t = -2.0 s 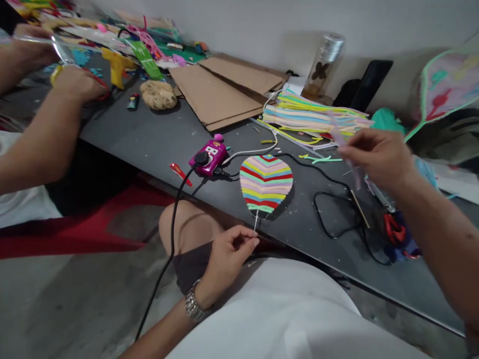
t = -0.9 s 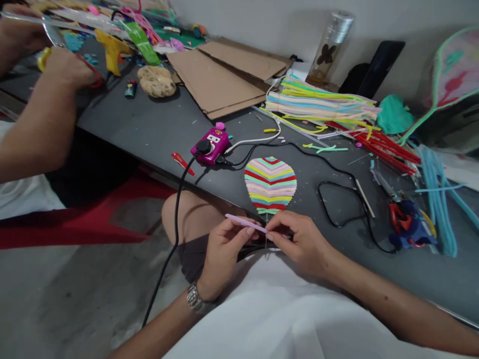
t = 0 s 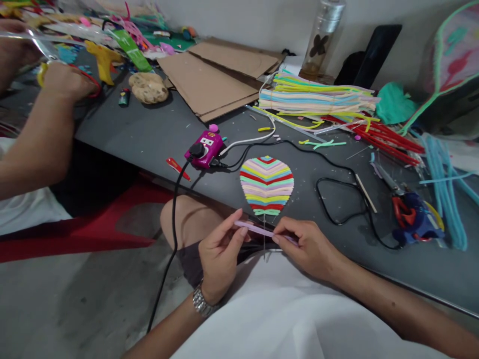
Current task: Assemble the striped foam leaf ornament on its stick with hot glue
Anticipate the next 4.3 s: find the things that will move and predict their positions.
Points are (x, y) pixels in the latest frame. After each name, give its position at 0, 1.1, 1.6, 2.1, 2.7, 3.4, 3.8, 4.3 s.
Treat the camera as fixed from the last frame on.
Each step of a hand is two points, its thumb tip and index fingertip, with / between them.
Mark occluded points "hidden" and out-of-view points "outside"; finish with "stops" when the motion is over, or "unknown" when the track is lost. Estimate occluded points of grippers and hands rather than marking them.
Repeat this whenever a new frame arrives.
lilac pipe cleaner: (260, 231) (260, 222) (262, 225) (268, 227) (264, 231) (261, 224) (262, 223) (269, 212)
lilac pipe cleaner: (260, 229) (260, 219) (262, 222) (268, 224) (264, 230) (262, 223) (263, 222) (269, 211)
left hand: (245, 228)/(241, 211) (236, 219)/(236, 211) (237, 221)/(237, 215) (243, 229)/(246, 227) (240, 229)/(239, 238) (245, 224)/(243, 232) (247, 221)/(245, 226) (252, 213)/(250, 212)
right hand: (275, 237)/(276, 244) (287, 223)/(278, 225) (289, 226)/(283, 226) (295, 223)/(291, 229) (292, 224)/(293, 232) (282, 221)/(279, 226) (283, 222)/(282, 229) (289, 209)/(289, 214)

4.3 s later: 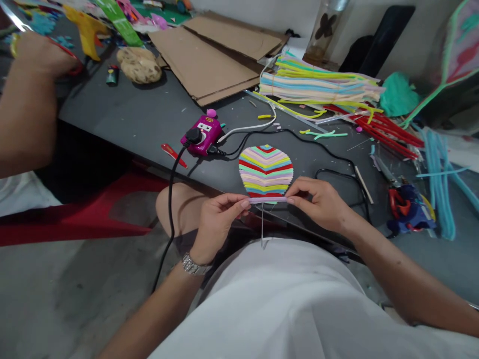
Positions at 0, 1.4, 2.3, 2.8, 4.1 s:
striped leaf ornament on wire stem: (266, 172) (266, 172) (266, 176) (267, 184) (265, 180)
lilac pipe cleaner: (268, 200) (259, 216) hidden hidden hidden
lilac pipe cleaner: (268, 199) (311, 146) stops
left hand: (251, 201)/(249, 200) (254, 215)/(250, 213) (273, 225)/(264, 215) (270, 221)/(260, 229) (262, 215)/(254, 218)
right hand: (289, 197)/(288, 203) (266, 215)/(265, 222) (285, 204)/(280, 208) (281, 215)/(276, 222) (272, 219)/(268, 223)

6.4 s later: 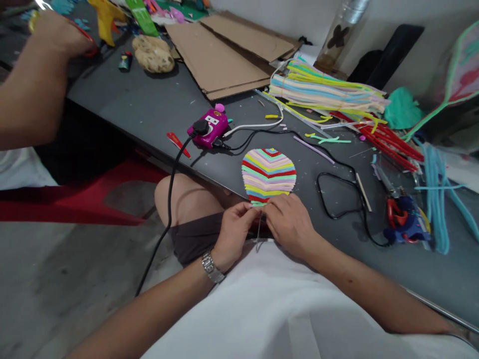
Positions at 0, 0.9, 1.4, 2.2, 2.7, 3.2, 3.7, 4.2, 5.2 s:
left hand: (265, 208)/(257, 216) (260, 207)/(256, 213) (257, 207)/(255, 212) (259, 207)/(257, 212) (256, 209)/(253, 209) (255, 209)/(252, 208) (262, 207)/(257, 212) (262, 207)/(258, 210) (266, 209)/(259, 218)

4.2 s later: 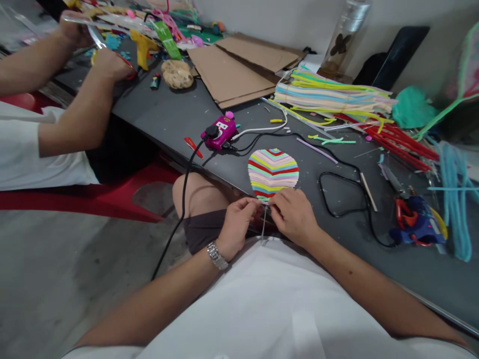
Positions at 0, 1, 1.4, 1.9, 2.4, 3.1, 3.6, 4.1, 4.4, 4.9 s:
striped leaf ornament on wire stem: (272, 174) (270, 172) (268, 172) (270, 172) (271, 175) (283, 165) (282, 172) (284, 169) (290, 171) (288, 163)
left hand: (264, 202)/(261, 206) (267, 204)/(261, 212) (265, 203)/(259, 212) (268, 204)/(262, 211) (267, 204)/(261, 213) (275, 198)/(269, 206) (278, 197)/(272, 207) (276, 197)/(272, 206) stops
right hand: (273, 205)/(270, 207) (270, 205)/(267, 207) (268, 202)/(265, 205) (269, 201)/(269, 201) (273, 205)/(272, 209) (289, 203)/(287, 205) (289, 200)/(288, 202) (285, 202)/(289, 204) (285, 208)/(288, 207) (285, 201)/(290, 199)

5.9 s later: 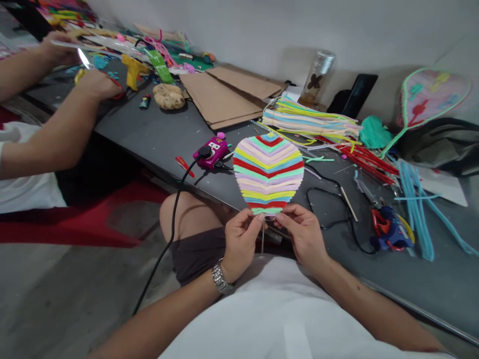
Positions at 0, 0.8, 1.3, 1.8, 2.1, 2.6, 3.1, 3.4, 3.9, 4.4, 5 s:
striped leaf ornament on wire stem: (268, 174) (271, 181) (276, 166) (298, 278) (284, 234) (280, 232) (282, 233) (282, 234) (281, 234) (280, 234) (277, 228)
lilac pipe cleaner: hidden hidden (270, 221) (290, 198) (291, 190) (279, 196) (287, 189) (287, 193) (287, 192) (283, 196) (269, 184)
left hand: (267, 212)/(266, 226) (267, 211)/(262, 221) (265, 215)/(265, 224) (264, 212)/(275, 211) (265, 191)/(266, 187) (273, 197)/(269, 203) (275, 201)/(272, 200) (278, 206)/(271, 204) (278, 206)/(271, 204) (277, 203)/(270, 204) (255, 200)/(257, 193)
right hand: (275, 214)/(279, 214) (277, 213)/(277, 216) (281, 217)/(280, 215) (284, 213)/(282, 207) (283, 192)/(286, 191) (285, 199)/(285, 200) (284, 197)/(290, 199) (282, 196)/(285, 198) (281, 196)/(284, 198) (280, 197)/(281, 198) (274, 186)/(271, 189)

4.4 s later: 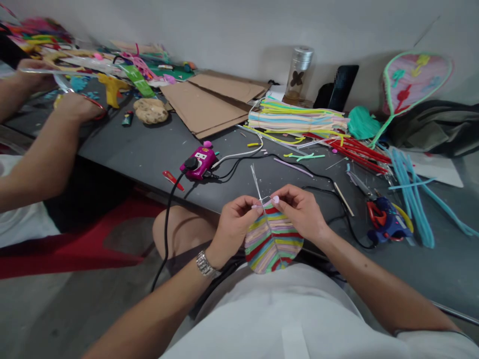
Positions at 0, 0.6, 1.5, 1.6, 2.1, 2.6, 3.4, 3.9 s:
striped leaf ornament on wire stem: (273, 240) (273, 233) (270, 230) (269, 230) (264, 239) (269, 241) stops
lilac pipe cleaner: (273, 200) (260, 189) (258, 195) (260, 193) (264, 195) (264, 191) (263, 190) (269, 193)
left hand: (267, 209)/(261, 210) (248, 206)/(249, 199) (251, 207)/(249, 203) (251, 205)/(248, 201) (247, 201)/(252, 202) stops
right hand: (270, 203)/(272, 202) (266, 190)/(264, 193) (355, 210)/(355, 211) (384, 226)/(386, 232) (263, 217)/(256, 210) (263, 208)/(259, 205) (263, 205)/(259, 201) (263, 204)/(263, 203)

